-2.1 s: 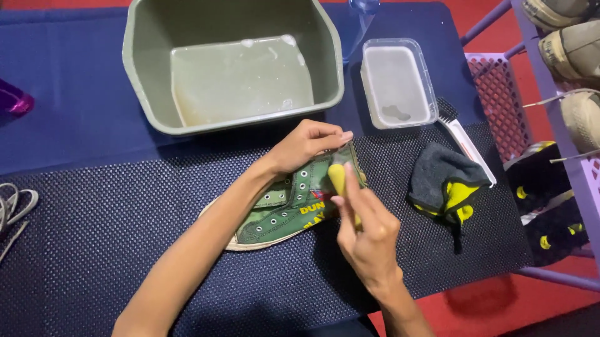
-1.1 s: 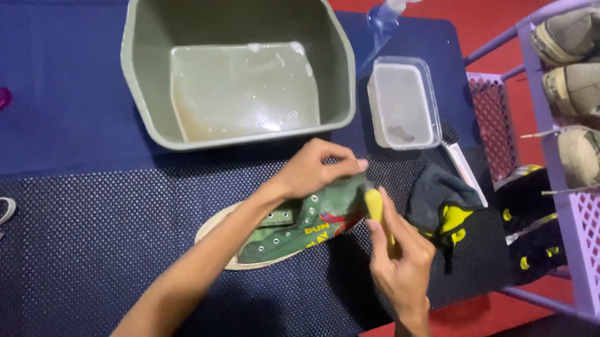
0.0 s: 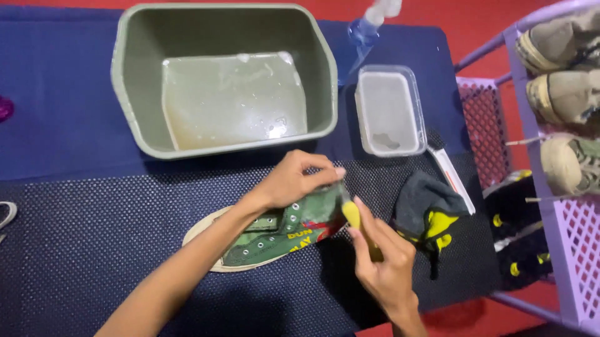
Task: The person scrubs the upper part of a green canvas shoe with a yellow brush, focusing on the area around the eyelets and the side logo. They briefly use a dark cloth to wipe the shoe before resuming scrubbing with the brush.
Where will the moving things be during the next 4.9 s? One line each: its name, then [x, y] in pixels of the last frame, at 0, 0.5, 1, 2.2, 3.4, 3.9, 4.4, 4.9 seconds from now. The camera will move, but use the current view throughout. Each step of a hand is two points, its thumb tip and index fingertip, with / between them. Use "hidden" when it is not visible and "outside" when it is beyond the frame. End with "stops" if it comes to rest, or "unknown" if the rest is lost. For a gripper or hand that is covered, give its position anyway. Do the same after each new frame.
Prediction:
yellow scrub brush: [364, 232] [373, 208] [394, 175] [387, 179] [390, 184] [386, 188] [387, 182] [439, 144]
left hand: [343, 173]/[340, 190] [340, 173]/[332, 197] [328, 187]/[334, 190] [326, 190]/[336, 191] [328, 189]/[338, 192] [324, 181]/[338, 192] stops
right hand: [353, 228]/[358, 201] [363, 203]/[366, 177] [384, 177]/[364, 174] [366, 178]/[356, 185] [370, 192]/[355, 189] [351, 186]/[347, 192] [358, 178]/[353, 182] [420, 135]/[418, 117]

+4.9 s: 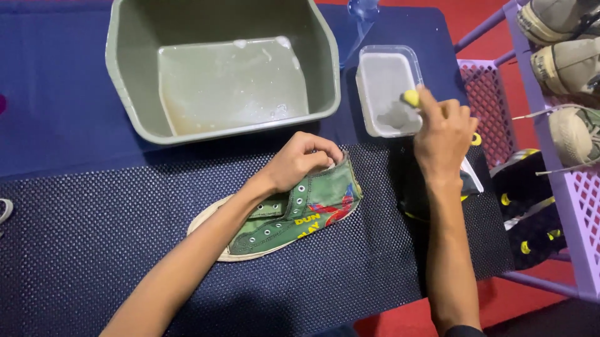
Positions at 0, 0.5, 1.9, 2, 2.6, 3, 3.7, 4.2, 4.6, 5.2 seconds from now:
yellow scrub brush: [442, 118] [425, 159] [372, 197] [387, 190] [378, 208] [369, 219] [369, 215] [377, 188] [356, 196] [339, 195]
left hand: [330, 160]/[343, 168] [344, 165]/[347, 168] [345, 160]/[347, 166] [341, 159]/[344, 166] [349, 162]/[341, 175] [348, 159]/[341, 172] [349, 160]/[339, 172] [347, 160]/[349, 163] [344, 161]/[345, 167] [335, 151]/[340, 166]
right hand: [423, 111]/[420, 92] [401, 160]/[404, 152] [373, 196]/[346, 193] [387, 190]/[357, 180] [374, 205]/[351, 198] [370, 215]/[336, 208] [371, 215]/[335, 202] [370, 192]/[338, 188] [348, 193]/[323, 197] [326, 201]/[297, 199]

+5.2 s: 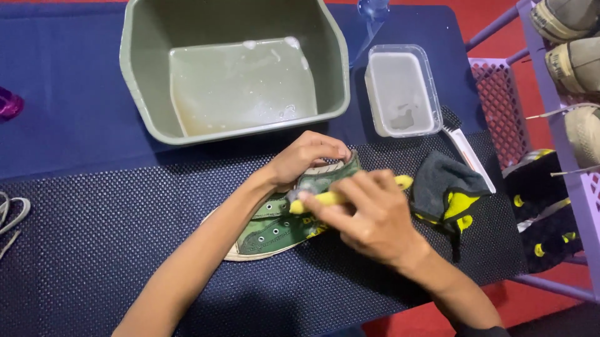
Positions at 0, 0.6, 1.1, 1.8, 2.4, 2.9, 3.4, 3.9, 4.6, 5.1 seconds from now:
yellow scrub brush: [349, 195] [362, 202] [351, 210] [356, 207] [350, 224] [367, 222] [385, 227] [381, 230] [363, 224] [360, 227]
left hand: [345, 151]/[350, 166] [351, 164]/[355, 169] [350, 171]/[354, 166] [352, 168]/[351, 169] stops
right hand: [336, 201]/[307, 199] [342, 209]/[321, 205] [329, 212]/[313, 218] [331, 218]/[311, 206] [331, 232]/[306, 221] [354, 224]/[330, 217] [376, 225]/[357, 213] [373, 230]/[357, 217] [361, 223]/[347, 211] [354, 224]/[343, 213]

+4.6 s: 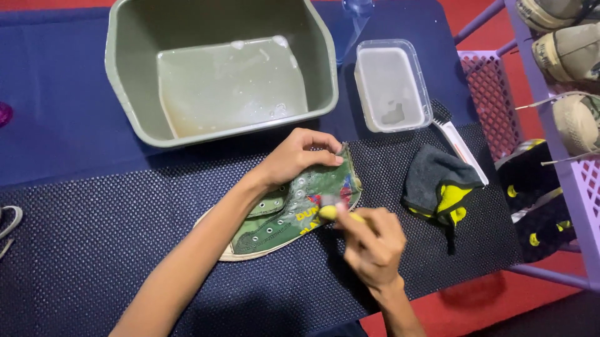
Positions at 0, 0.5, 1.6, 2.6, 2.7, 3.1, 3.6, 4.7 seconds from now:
yellow scrub brush: [356, 220] [354, 223] [335, 230] [334, 234] [352, 226] [353, 231] [364, 222] [375, 221]
right hand: [355, 219]/[339, 208] [347, 220]/[336, 209] [334, 234]/[313, 228] [330, 238]/[303, 233] [349, 232]/[324, 224] [350, 233]/[322, 229] [360, 228]/[336, 218] [374, 225]/[353, 218]

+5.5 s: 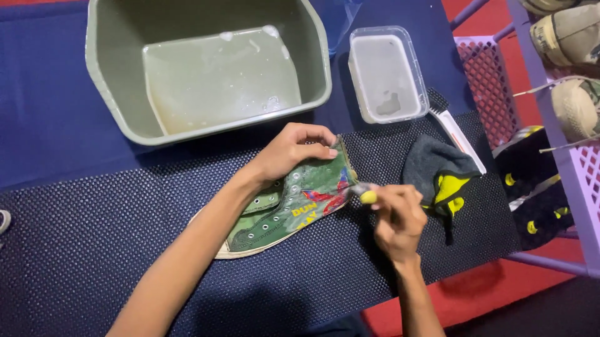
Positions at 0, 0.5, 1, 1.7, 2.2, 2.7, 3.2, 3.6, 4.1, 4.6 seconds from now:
yellow scrub brush: [386, 199] [387, 199] [376, 205] [378, 206] [380, 191] [375, 189] [382, 194] [363, 200] [340, 209] [340, 204]
left hand: [335, 154]/[340, 153] [333, 153]/[339, 153] [330, 151]/[335, 150] [329, 151]/[334, 150] [323, 141]/[331, 140] [326, 144]/[331, 141] [327, 144]/[331, 141] [325, 144]/[330, 141] [328, 147]/[332, 143] [326, 138]/[331, 142]
right hand: [382, 198]/[371, 190] [382, 197]/[371, 189] [372, 205]/[360, 199] [375, 207]/[361, 198] [376, 186]/[367, 173] [364, 184]/[359, 173] [370, 190]/[368, 177] [356, 201]/[342, 195] [331, 209]/[320, 202] [334, 201]/[323, 191]

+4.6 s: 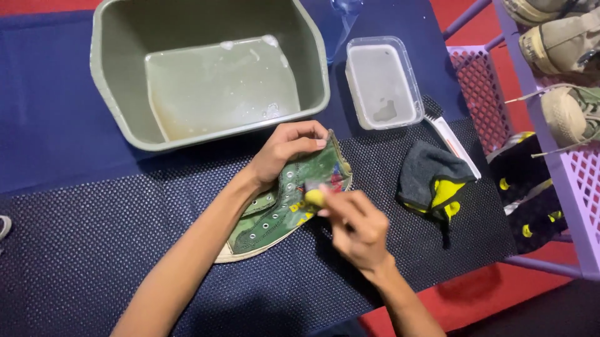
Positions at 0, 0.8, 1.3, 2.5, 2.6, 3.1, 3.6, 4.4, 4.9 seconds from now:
yellow scrub brush: [339, 208] [347, 191] [346, 183] [333, 192] [355, 181] [323, 196] [315, 211] [327, 215] [369, 223]
right hand: [333, 205]/[322, 195] [336, 187]/[341, 166] [334, 180]/[340, 160] [321, 189]/[321, 168] [345, 175]/[352, 152] [307, 197]/[310, 181] [303, 209]/[297, 193] [322, 210]/[310, 202] [358, 223]/[348, 202]

